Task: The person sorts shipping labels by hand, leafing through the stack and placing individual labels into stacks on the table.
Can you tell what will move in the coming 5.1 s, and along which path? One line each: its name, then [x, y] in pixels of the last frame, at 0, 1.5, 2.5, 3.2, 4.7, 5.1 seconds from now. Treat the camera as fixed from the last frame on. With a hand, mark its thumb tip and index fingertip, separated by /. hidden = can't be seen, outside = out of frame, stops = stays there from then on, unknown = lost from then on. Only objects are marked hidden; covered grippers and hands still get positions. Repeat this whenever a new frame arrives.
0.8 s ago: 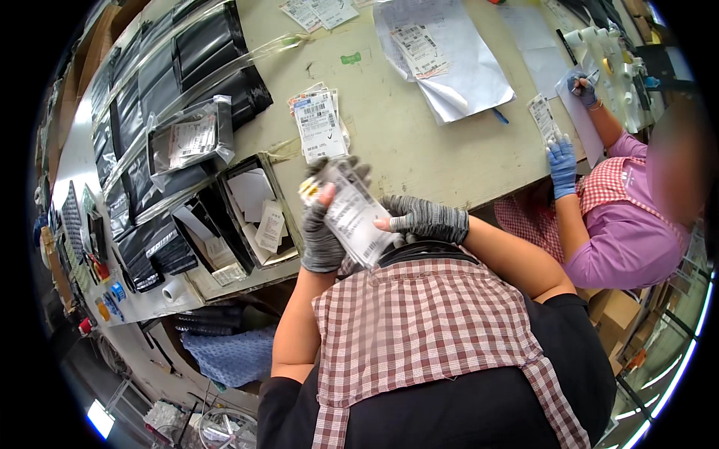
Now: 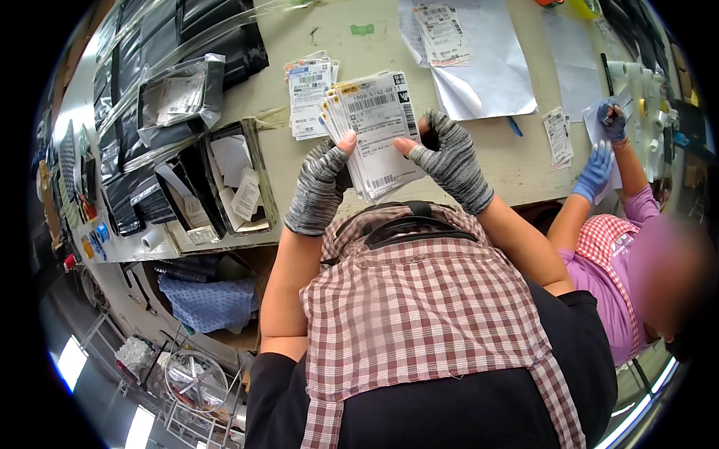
stack of shipping labels: [368, 137] [348, 172] [332, 170] [286, 189] [278, 181] [281, 188]
white shipping label: [382, 132] [397, 145] [384, 131] stops
white shipping label with check mark: hidden [353, 165] [338, 161] [336, 125] [296, 107] [296, 107]
left hand: [347, 129]/[365, 129] [345, 170]/[351, 164] [316, 165]/[332, 157] [272, 191]/[279, 179] [263, 183]/[272, 166] [267, 190]/[273, 174]
right hand: [397, 143]/[419, 140] [412, 151]/[415, 152] [367, 163]/[379, 159] [360, 122]/[366, 124] [300, 178]/[319, 163] [303, 186]/[319, 174]

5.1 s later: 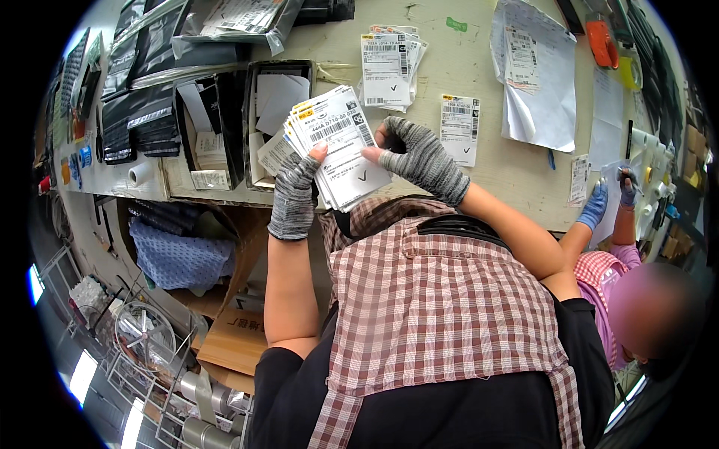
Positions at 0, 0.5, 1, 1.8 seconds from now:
stack of shipping labels: [335, 148] [332, 145] [338, 152] [351, 163]
white shipping label with check mark: [345, 148] [382, 70] [382, 71] [386, 90]
white shipping label with check mark: hidden [342, 146] [347, 154] [393, 65]
left hand: [321, 146]/[323, 131] [318, 142]/[320, 127] [322, 149]/[326, 137] [341, 161]/[345, 155]
right hand: [365, 154]/[382, 147] [377, 109]/[390, 66] [381, 107]/[386, 73] [421, 84]/[424, 75]

